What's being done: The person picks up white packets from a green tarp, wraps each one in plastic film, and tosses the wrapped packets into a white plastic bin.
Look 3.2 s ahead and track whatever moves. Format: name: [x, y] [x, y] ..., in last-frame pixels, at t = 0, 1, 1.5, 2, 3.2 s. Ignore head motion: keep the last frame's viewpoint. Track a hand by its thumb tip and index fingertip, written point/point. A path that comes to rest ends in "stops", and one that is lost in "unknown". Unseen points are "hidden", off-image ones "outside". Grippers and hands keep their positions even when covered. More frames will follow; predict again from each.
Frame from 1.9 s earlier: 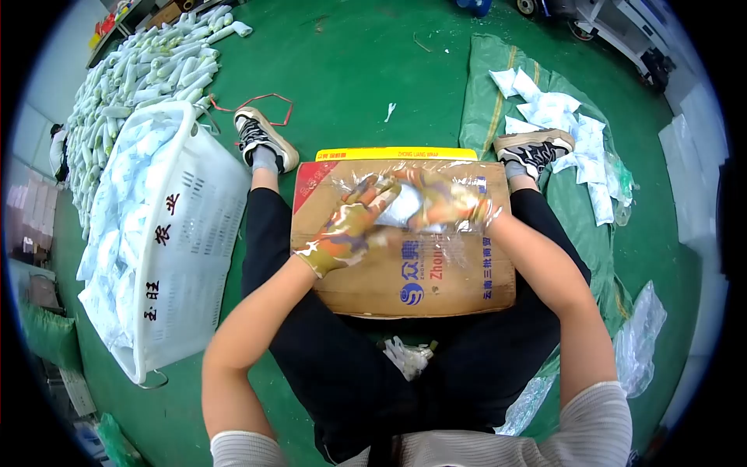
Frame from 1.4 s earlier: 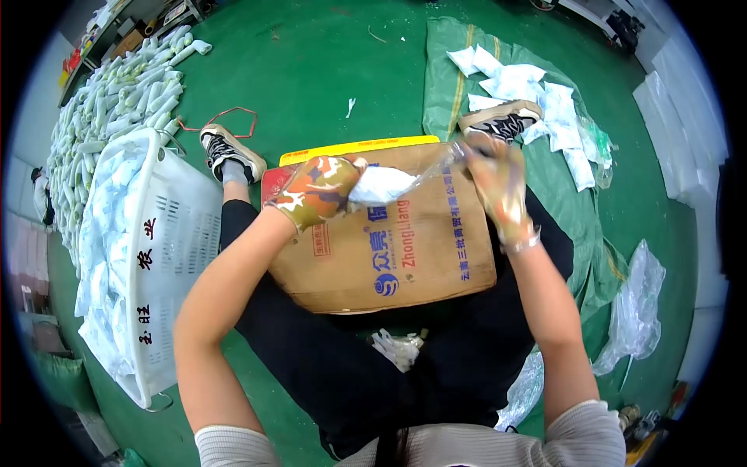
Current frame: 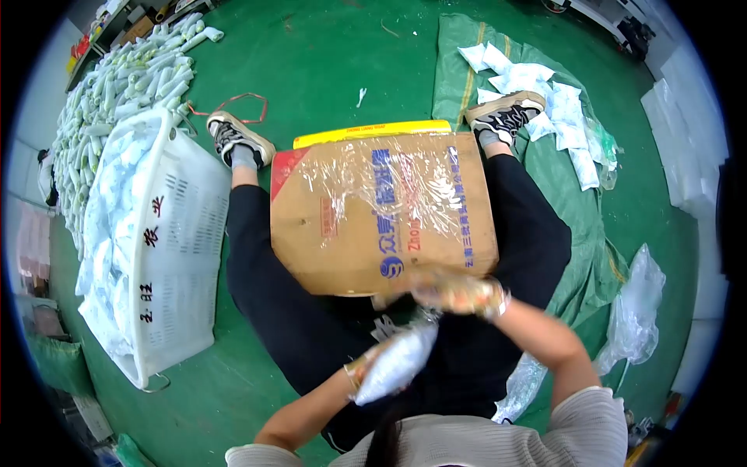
white packet: [529, 76] [529, 76] [527, 66] [448, 46] [347, 187]
left hand: [383, 347]/[412, 354] [380, 257]/[372, 229] [99, 198]/[96, 193] [218, 183]/[206, 167] [309, 190]/[318, 191]
right hand: [405, 306]/[384, 288] [339, 228]/[330, 175] [505, 73]/[533, 64] [454, 66]/[462, 40] [377, 215]/[362, 163]

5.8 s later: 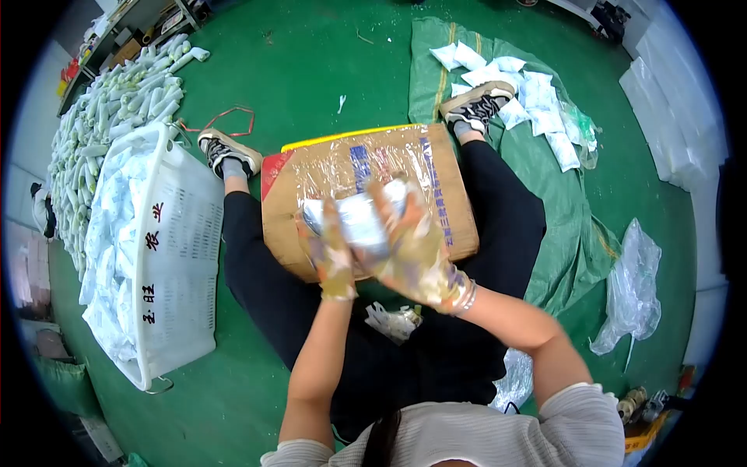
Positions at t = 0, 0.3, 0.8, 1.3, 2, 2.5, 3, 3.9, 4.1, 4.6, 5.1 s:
white packet: [356, 218] [388, 187] [140, 147] hidden hidden hidden hidden hidden hidden hidden hidden
white packet: hidden hidden [465, 88] [459, 86] [426, 73] [377, 75] [325, 152] [360, 166] [370, 200] [366, 205] [375, 284]
left hand: [342, 223]/[326, 205] [317, 188]/[356, 166] [142, 181]/[147, 176] [127, 185]/[120, 176] [281, 217]/[277, 208] [310, 227]/[288, 220] [317, 227]/[318, 225] [333, 185]/[345, 162] [348, 219]/[353, 193] [370, 218]/[352, 191] [378, 260]/[393, 258]
right hand: [370, 246]/[375, 194] [332, 234]/[311, 201] [446, 82]/[440, 64] [471, 96]/[468, 74] [424, 72]/[445, 64] [400, 66]/[395, 70] [361, 174]/[353, 121] [445, 164]/[438, 156] [396, 167]/[386, 153] [381, 221]/[371, 212] [357, 212]/[339, 194]

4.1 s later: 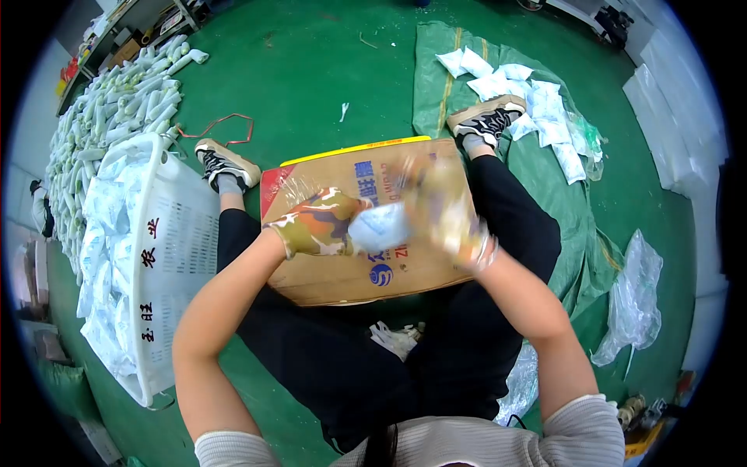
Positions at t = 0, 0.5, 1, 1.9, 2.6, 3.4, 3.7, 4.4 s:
white packet: [379, 228] [376, 233] [381, 308] [234, 387] [61, 316] hidden hidden hidden
crumpled green and clear plastic bag: [586, 139] [586, 139] [586, 139] [586, 139] [586, 139] [586, 139] [586, 139] [604, 149]
left hand: [356, 246]/[360, 217] [380, 247]/[359, 216] [385, 283]/[400, 279] [250, 311]/[262, 292] [86, 328]/[77, 322] [453, 104]/[447, 96] [494, 93]/[488, 84] [513, 88]/[500, 75]
right hand: [409, 193]/[398, 178] [390, 248]/[379, 236] [364, 236]/[344, 215] [228, 421]/[185, 409] [283, 224]/[260, 184] [554, 146]/[560, 146] [543, 96]/[560, 95] [608, 160]/[610, 163]

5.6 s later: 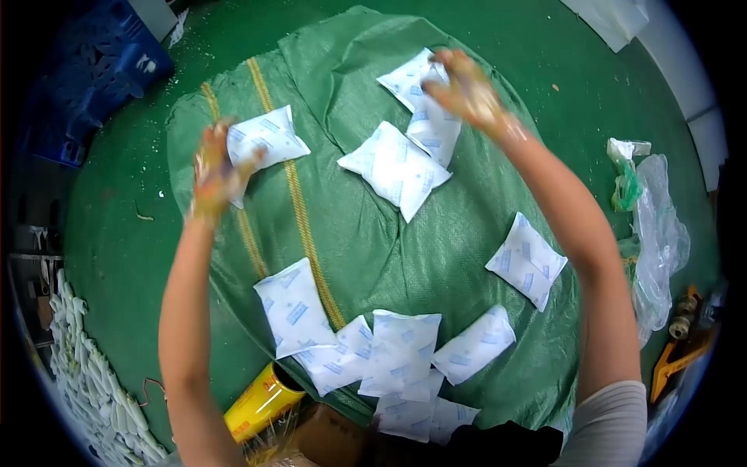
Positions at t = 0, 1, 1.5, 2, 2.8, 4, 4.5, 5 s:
white packet: hidden [443, 423] [443, 423] [456, 451] outside outside outside outside
white packet: [414, 79] [447, 324] stops
white packet: hidden [369, 341] [335, 322] stops
left hand: [264, 155]/[241, 130] [400, 377]/[392, 351] outside outside outside outside outside outside
right hand: [430, 93]/[439, 68] [450, 339]/[454, 301] [474, 429]/[490, 406] [475, 457]/[472, 439] outside outside outside outside

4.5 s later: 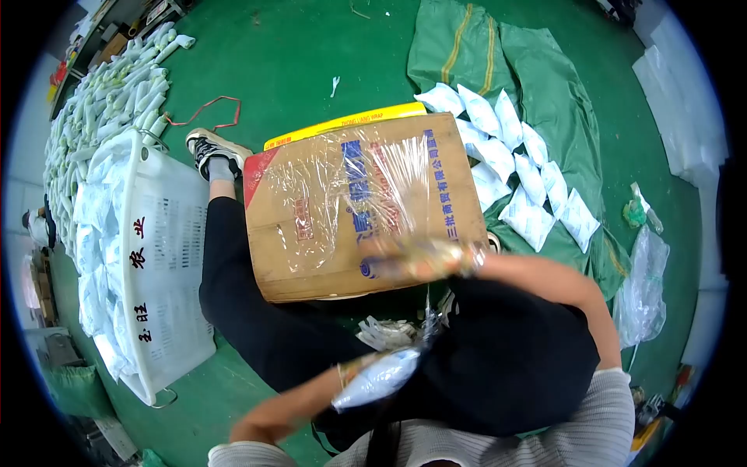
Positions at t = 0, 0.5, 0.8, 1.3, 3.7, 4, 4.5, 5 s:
white packet: [377, 378] [418, 213] [464, 225] [341, 183] hidden hidden hidden hidden
white packet: [488, 186] [488, 186] [488, 186] [488, 186] [356, 226] [369, 272] [377, 255] [383, 356]
left hand: [417, 361]/[428, 349] [346, 210]/[365, 184] [423, 186]/[451, 188] [303, 299]/[275, 251] [332, 262]/[341, 229] [350, 259]/[343, 243] [365, 214]/[374, 205] [410, 331]/[426, 325]
right hand: [396, 285]/[367, 272] [461, 169]/[475, 127] [488, 248]/[493, 227] [382, 264]/[359, 226] [383, 241]/[367, 209] [403, 288]/[375, 249] [352, 206]/[351, 205] [416, 347]/[383, 328]

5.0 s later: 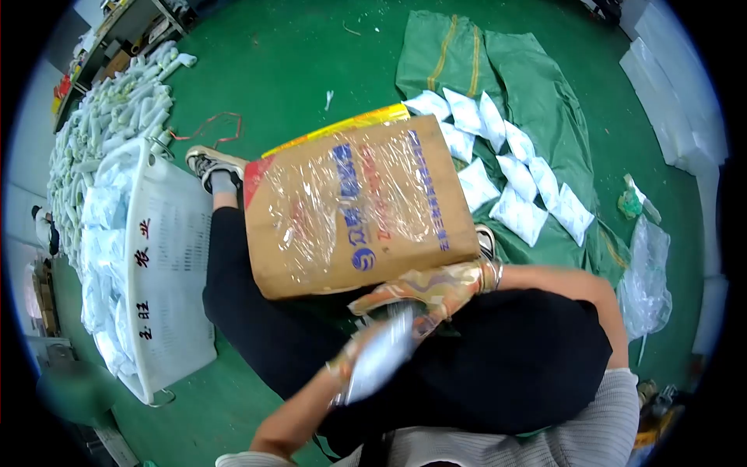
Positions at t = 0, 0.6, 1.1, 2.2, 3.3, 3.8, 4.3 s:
white packet: [381, 356] [424, 224] [427, 233] hidden hidden hidden hidden
white packet: [544, 182] [544, 182] [544, 182] [417, 151] [321, 209] [347, 170] [338, 245]
left hand: [401, 318]/[418, 316] [415, 230]/[404, 211] [415, 208]/[429, 199] [251, 263]/[225, 252] [282, 207]/[285, 205] [308, 184]/[332, 156] [337, 244]/[341, 224]
right hand: [401, 323]/[369, 306] [428, 155]/[440, 146] [449, 223]/[454, 193] [434, 189]/[434, 119] [363, 227]/[328, 175] [386, 239]/[389, 202] [375, 266]/[360, 224]

